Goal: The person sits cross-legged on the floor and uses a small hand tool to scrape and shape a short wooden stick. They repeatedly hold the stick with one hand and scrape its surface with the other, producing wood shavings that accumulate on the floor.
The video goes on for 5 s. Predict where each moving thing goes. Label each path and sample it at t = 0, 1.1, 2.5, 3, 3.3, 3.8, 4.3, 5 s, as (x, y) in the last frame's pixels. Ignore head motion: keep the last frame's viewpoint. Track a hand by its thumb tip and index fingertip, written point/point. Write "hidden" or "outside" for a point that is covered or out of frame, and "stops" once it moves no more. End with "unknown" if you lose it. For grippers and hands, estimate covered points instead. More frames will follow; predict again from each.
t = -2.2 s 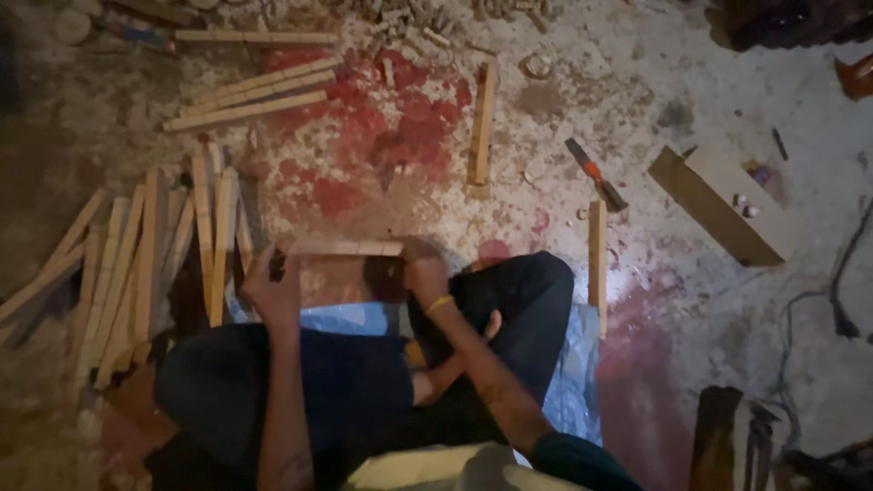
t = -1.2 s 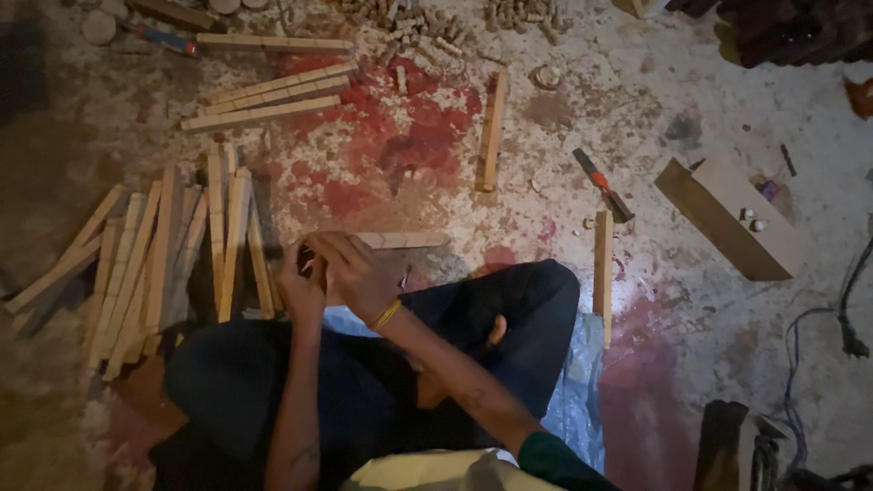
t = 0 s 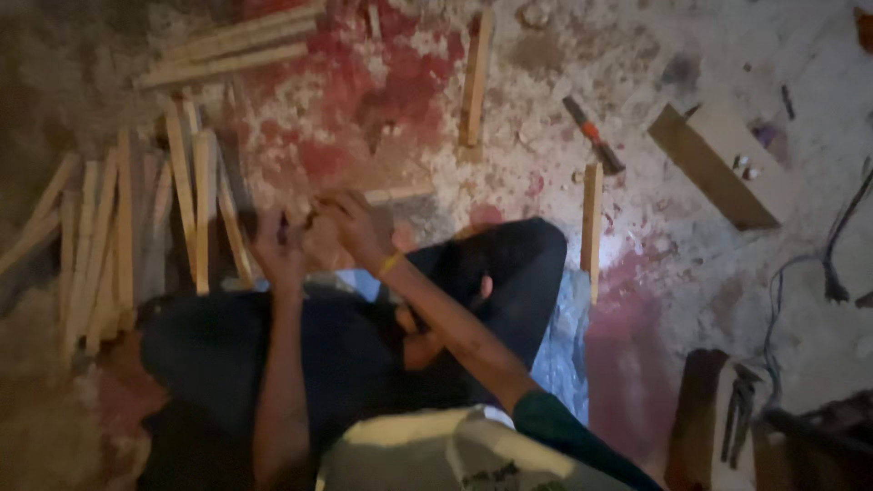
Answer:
left hand: (294, 224)/(285, 206) (301, 214)/(286, 201) (315, 219)/(287, 190) (304, 220)/(286, 202) (312, 223)/(301, 206) (299, 220)/(287, 204) stops
right hand: (345, 218)/(319, 206) (382, 209)/(361, 191) (313, 222)/(298, 207) (400, 201)/(396, 182) (359, 226)/(351, 210) (392, 203)/(392, 181) (349, 224)/(342, 207) (402, 204)/(409, 184)

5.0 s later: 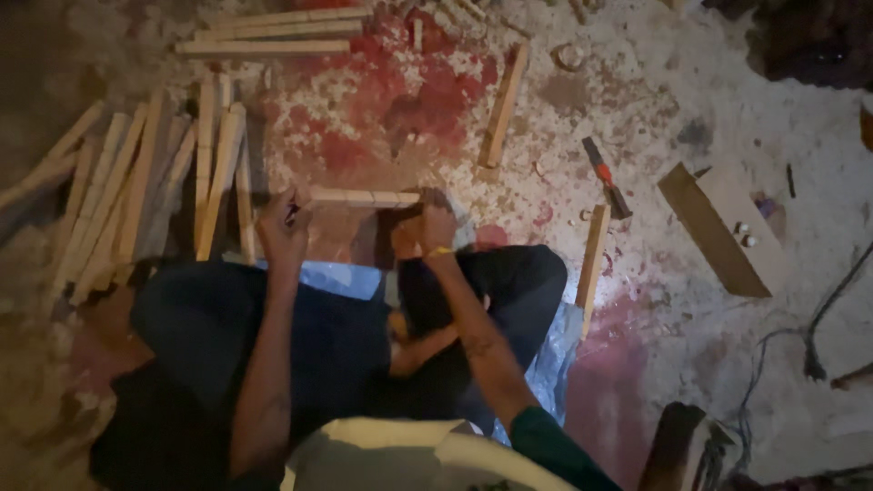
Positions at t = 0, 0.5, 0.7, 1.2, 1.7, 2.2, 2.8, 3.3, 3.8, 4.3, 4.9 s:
small piece of sandpaper: hidden hidden hidden (430, 196) (439, 193) (448, 189) (399, 189) (416, 187) (371, 186) (382, 190) (408, 152)
left hand: (308, 206)/(298, 185) (303, 204)/(289, 190) (307, 203)/(291, 186) (315, 203)/(297, 181) (309, 206)/(306, 188) (321, 208)/(307, 190) (315, 205)/(302, 187) (324, 208)/(309, 191) (322, 201)/(313, 188) (331, 209)/(320, 196) (331, 210)/(323, 194)
right hand: (413, 210)/(423, 191) (330, 227)/(328, 203) (417, 218)/(422, 205) (433, 207)/(435, 179) (328, 235)/(321, 200) (425, 210)/(445, 172) (393, 212)/(399, 177) (418, 195)/(414, 177) (373, 176)/(375, 169) (385, 188)/(382, 185) (428, 185)/(424, 159)

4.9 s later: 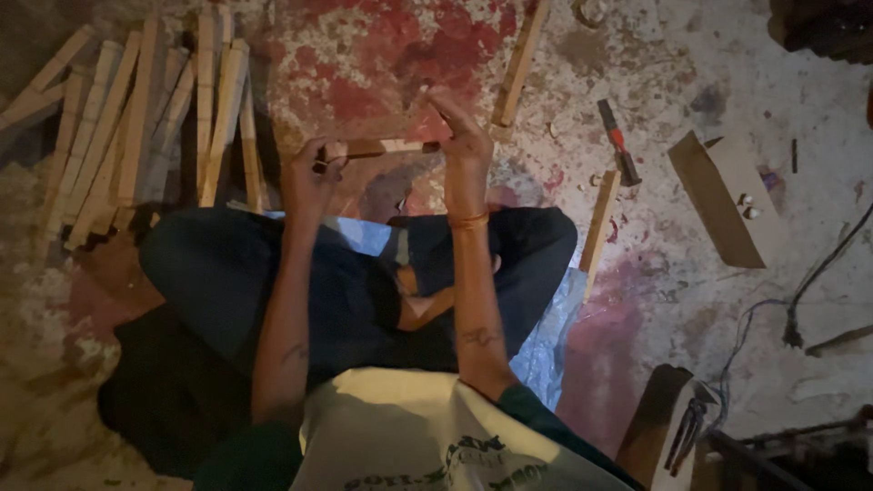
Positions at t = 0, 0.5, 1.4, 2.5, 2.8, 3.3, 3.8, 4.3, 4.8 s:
small piece of sandpaper: (428, 101) (390, 157) (411, 202) (430, 191) (428, 180) (467, 119) (407, 123) (394, 118) (393, 122)
right hand: (448, 138)/(444, 110) (402, 164)/(396, 154) (408, 208)/(403, 194) (407, 197)/(417, 187) (416, 179)/(429, 175) (491, 112)/(477, 122) (392, 156)/(396, 135) (380, 143)/(381, 142) (390, 134)/(398, 120)

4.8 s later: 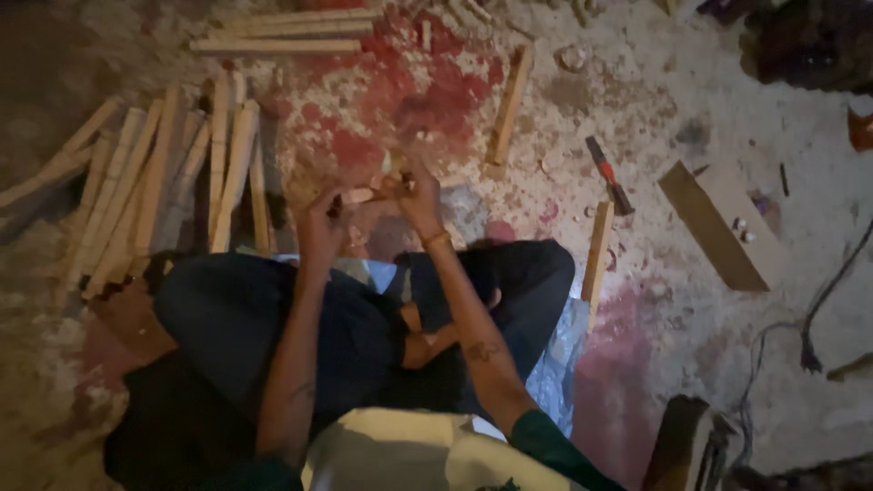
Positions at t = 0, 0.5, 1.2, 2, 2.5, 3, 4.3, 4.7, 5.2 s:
small piece of sandpaper: (391, 166) (363, 185) (402, 189) (398, 193) (351, 203) (370, 199) (412, 186) (451, 174) (453, 175)
left hand: (354, 205)/(347, 189) (338, 207)/(335, 187) (337, 205)/(333, 186) (350, 208)/(345, 196) (338, 225)/(338, 203) (342, 217)/(336, 205) (343, 207)/(338, 199) stops
right hand: (389, 177)/(396, 164) (352, 199)/(351, 185) (407, 194)/(397, 184) (404, 203)/(401, 191) (349, 222)/(343, 194) (375, 214)/(363, 195) (412, 193)/(407, 181) (463, 184)/(445, 166) (355, 223)/(343, 193)

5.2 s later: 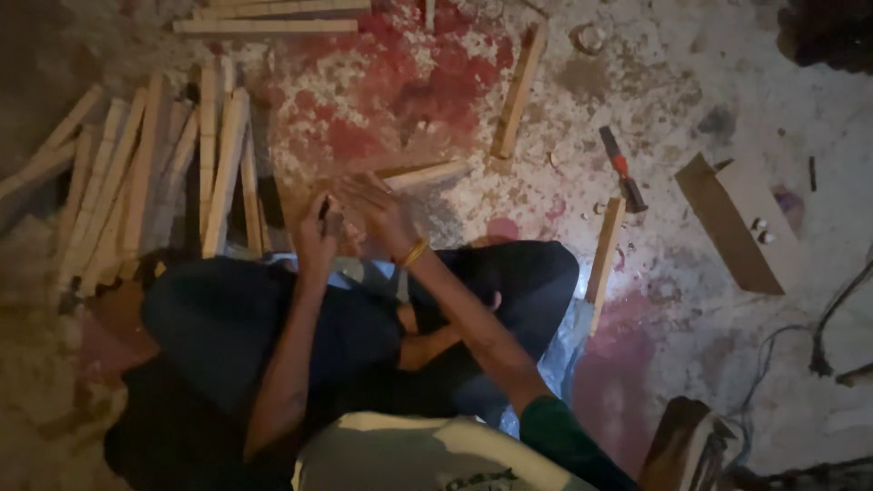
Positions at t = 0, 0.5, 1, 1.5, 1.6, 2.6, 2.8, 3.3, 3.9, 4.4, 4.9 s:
short notched wooden stick: (401, 183) (394, 183) (399, 185) (387, 190) (390, 189) (391, 194) (392, 193) (408, 207) (401, 210) (408, 211) (401, 209)
small piece of sandpaper: (456, 168) (458, 170) (447, 179) (435, 188) (435, 182) (432, 189) (450, 185) (448, 195) (446, 208) stops
left hand: (337, 207)/(330, 192) (339, 204)/(331, 194) (334, 206)/(332, 193) (330, 202)/(324, 187) (337, 202)/(334, 186) (331, 210)/(331, 185) (334, 201)/(330, 192) (333, 203)/(330, 200) (334, 187)/(352, 225) (337, 191)/(340, 196) (333, 200)/(331, 191)
right hand: (349, 225)/(336, 194) (464, 171)/(449, 152) (392, 201)/(383, 185) (446, 192)/(431, 173) (444, 189)/(430, 165) (429, 186)/(419, 179) (459, 187)/(447, 168) (356, 227)/(349, 205) (453, 213)/(449, 189) (362, 221)/(349, 198) (449, 212)/(438, 201)

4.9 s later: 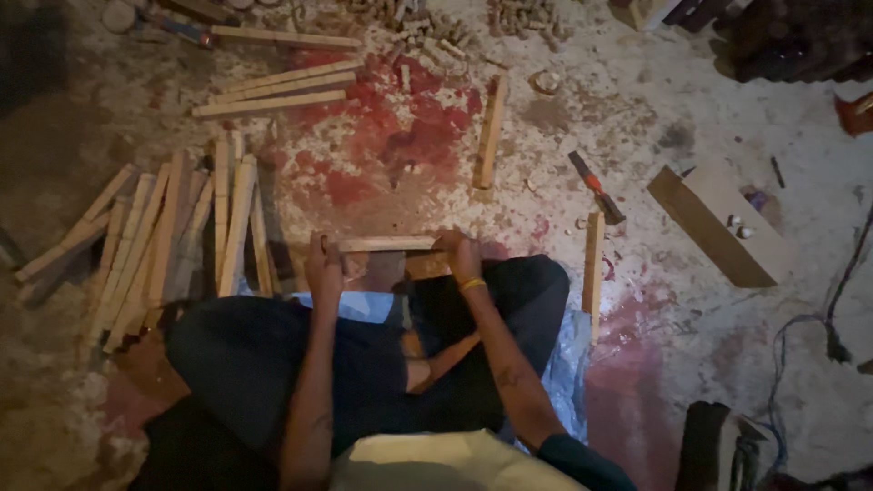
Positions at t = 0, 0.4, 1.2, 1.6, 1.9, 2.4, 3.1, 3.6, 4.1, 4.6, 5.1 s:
short notched wooden stick: (397, 244) (378, 238) (385, 239) (381, 237) (388, 236) (388, 237) (388, 243) (377, 240) (386, 243) stops
small piece of sandpaper: (442, 241) (435, 238) (421, 231) (430, 230) (438, 228) hidden hidden (432, 229) hidden hidden hidden
left hand: (335, 241)/(332, 235) (319, 240)/(322, 239) (321, 239)/(312, 231) (323, 237)/(317, 232) (317, 230)/(313, 227) (320, 234)/(314, 227) (308, 240)/(307, 232) (296, 232)/(299, 237) (307, 236)/(307, 241) (316, 235)/(322, 248) (317, 238)/(324, 251)
right hand: (442, 242)/(430, 233) (385, 241)/(382, 228) (411, 236)/(401, 223) (380, 251)/(372, 235) (424, 229)/(421, 213) (375, 246)/(362, 226) (324, 259)/(312, 239) (434, 235)/(424, 224) (338, 267)/(327, 247) (390, 251)/(383, 232) (387, 246)/(378, 235)

